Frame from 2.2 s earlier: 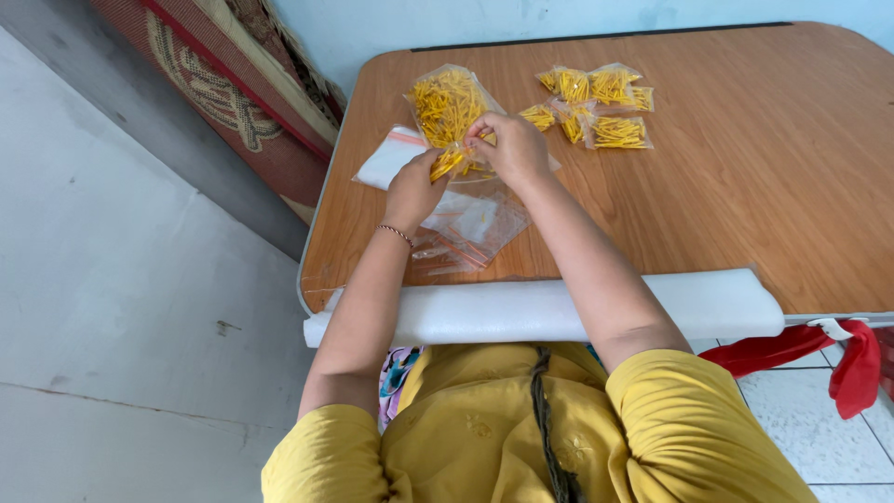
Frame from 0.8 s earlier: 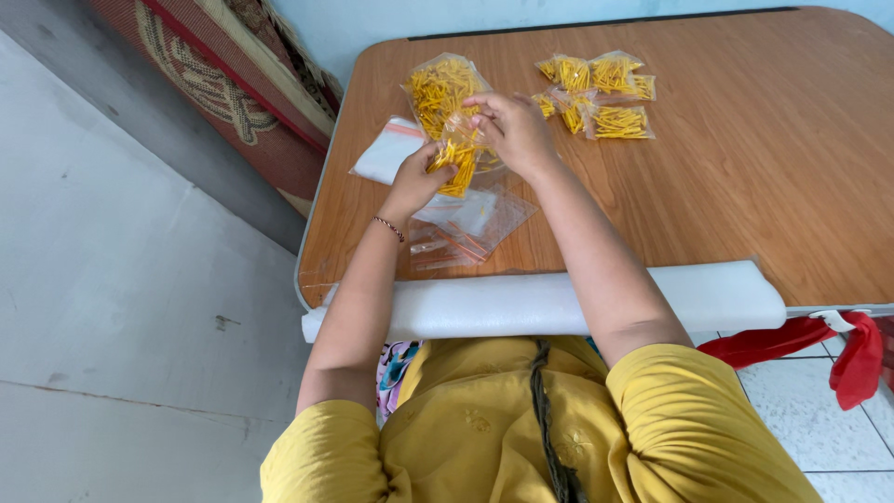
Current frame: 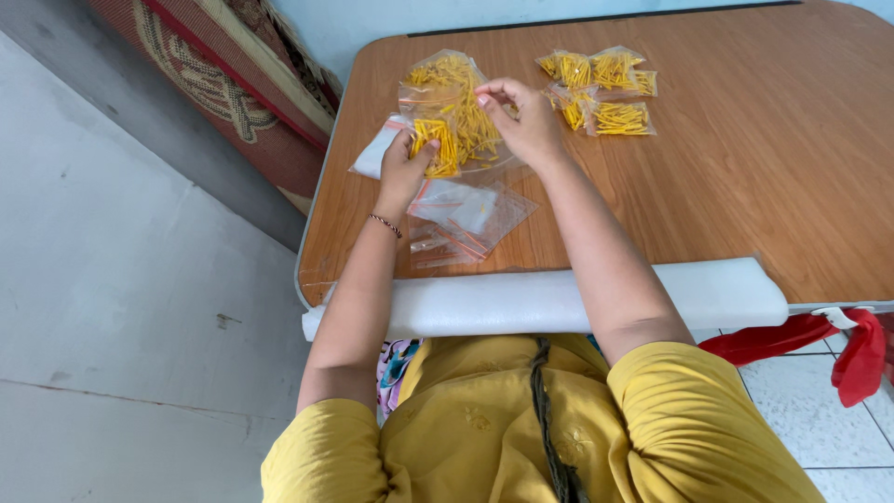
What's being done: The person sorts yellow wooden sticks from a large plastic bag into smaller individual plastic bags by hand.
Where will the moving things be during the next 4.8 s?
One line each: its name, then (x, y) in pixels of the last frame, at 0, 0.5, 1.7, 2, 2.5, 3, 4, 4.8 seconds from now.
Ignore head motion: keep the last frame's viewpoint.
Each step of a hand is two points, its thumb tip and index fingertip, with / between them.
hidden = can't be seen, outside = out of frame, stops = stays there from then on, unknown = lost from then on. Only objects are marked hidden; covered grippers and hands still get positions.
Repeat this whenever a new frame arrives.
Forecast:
left hand: (434, 142)/(430, 143) (427, 134)/(417, 128) (419, 137)/(413, 134) stops
right hand: (481, 98)/(476, 94) (491, 182)/(504, 188) (479, 154)/(472, 134) (495, 158)/(484, 160) (458, 167)/(467, 146) (474, 164)/(474, 160) (488, 154)/(485, 161) (479, 183)/(486, 189)

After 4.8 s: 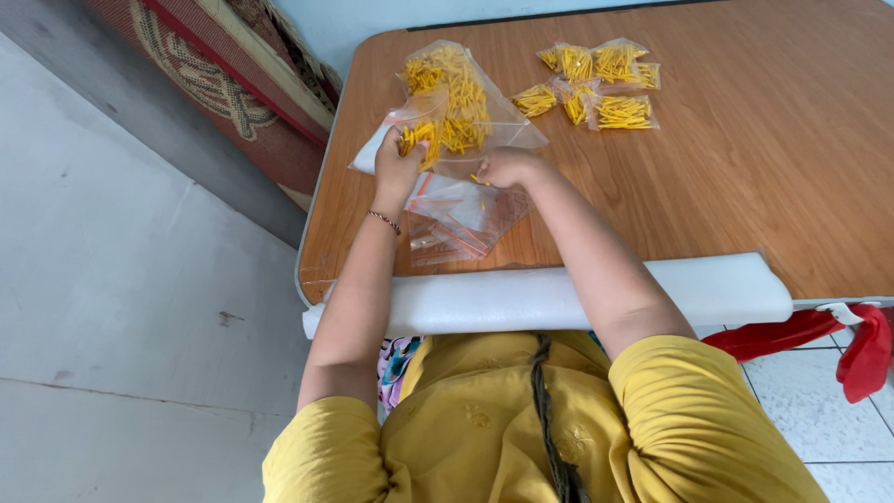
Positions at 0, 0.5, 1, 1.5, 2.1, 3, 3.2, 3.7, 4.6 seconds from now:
small clear zip bag of yellow sticks: (420, 130) (431, 135) (434, 145) (450, 144) (418, 135) (422, 116) (414, 113) (417, 119) (407, 121)
left hand: (424, 143)/(415, 130) (424, 144)/(422, 123) (430, 154)/(434, 133) (449, 145)/(448, 132) (423, 134)/(409, 132) (438, 144)/(420, 129) (423, 127)/(418, 129) (427, 135)/(415, 128) (420, 131)/(408, 128)
right hand: (479, 176)/(486, 183) (467, 133)/(463, 127) (454, 145)/(453, 143) (470, 99)/(465, 118) (472, 106)/(460, 103) (498, 167)/(497, 167) (492, 171)/(486, 137) (486, 172)/(489, 156) (488, 145)/(480, 140)

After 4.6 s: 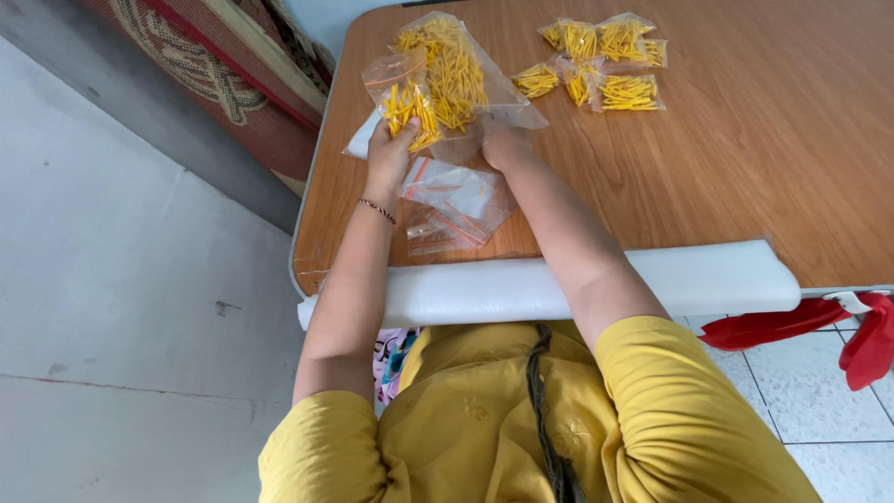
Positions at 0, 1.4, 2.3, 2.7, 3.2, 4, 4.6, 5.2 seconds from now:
small clear zip bag of yellow sticks: (405, 103) (407, 105) (419, 111) (426, 114) (437, 120) (451, 129) (453, 142) (451, 146)
small bunch of yellow sticks: hidden hidden (464, 117) (461, 81) (459, 98) hidden hidden hidden
left hand: (418, 114)/(406, 111) (422, 116)/(410, 111) (422, 127)/(415, 123) (425, 129)/(420, 123) (431, 136)/(428, 127) (455, 149)/(455, 123) (451, 129)/(452, 120) (450, 122)/(456, 113)
right hand: (489, 128)/(481, 123) (487, 122)/(486, 125) (476, 127)/(470, 113) (465, 86)/(462, 74) (458, 103)/(456, 94) (465, 88)/(449, 77) (463, 103)/(442, 66) (450, 118)/(424, 80)

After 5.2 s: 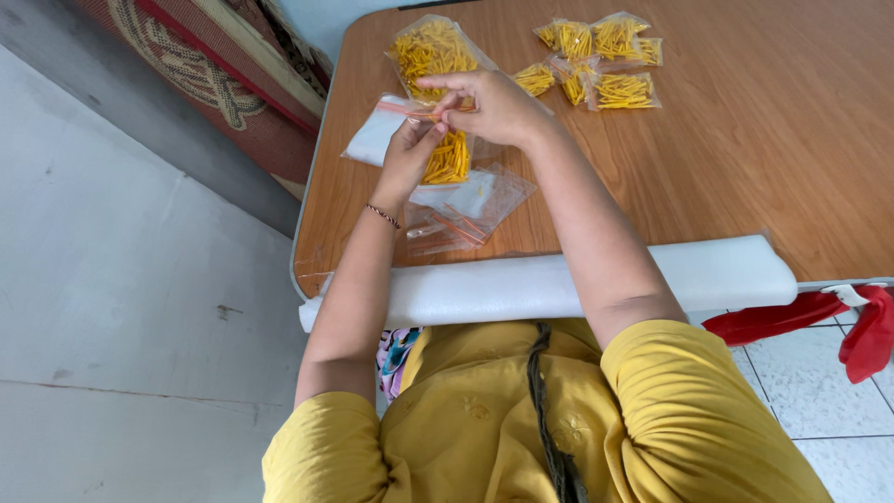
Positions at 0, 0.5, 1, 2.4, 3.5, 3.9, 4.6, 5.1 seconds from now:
left hand: (444, 124)/(450, 115) (441, 121)/(442, 116) (430, 114)/(435, 115) (437, 127)/(434, 126) (420, 119)/(425, 119) (411, 120)/(414, 123) (417, 125)/(418, 123) (425, 125)/(425, 126)
right hand: (443, 119)/(417, 82) (441, 121)/(445, 109) (448, 112)/(446, 112) (445, 130)/(443, 130) (467, 108)/(465, 114) (462, 111)/(462, 113) (450, 124)/(450, 125) (441, 129)/(444, 127)

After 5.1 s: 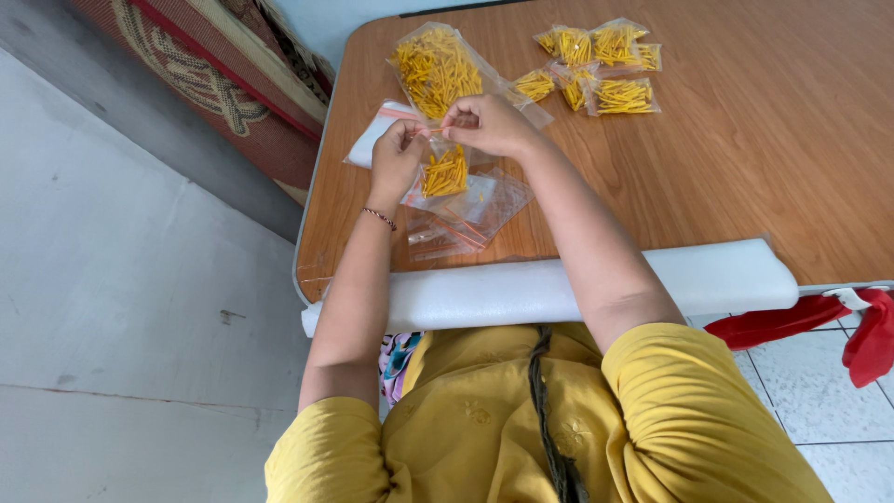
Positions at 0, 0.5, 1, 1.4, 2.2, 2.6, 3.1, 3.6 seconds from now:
small clear zip bag of yellow sticks: (444, 166) (445, 170) (440, 157) (438, 149) (456, 99) (459, 84) (441, 107) (432, 122)
left hand: (426, 132)/(426, 132) (432, 139)/(433, 132) (414, 125)/(424, 118) (411, 118)/(420, 109) (419, 115)/(395, 114) (441, 119)/(404, 121) (422, 105)/(434, 117) (417, 104)/(418, 112)
right hand: (442, 135)/(445, 133) (439, 140)/(440, 136) (445, 130)/(446, 125) (444, 127)/(447, 119) (465, 109)/(475, 109) (473, 52)/(480, 39) (448, 86)/(473, 55) (434, 121)/(443, 126)

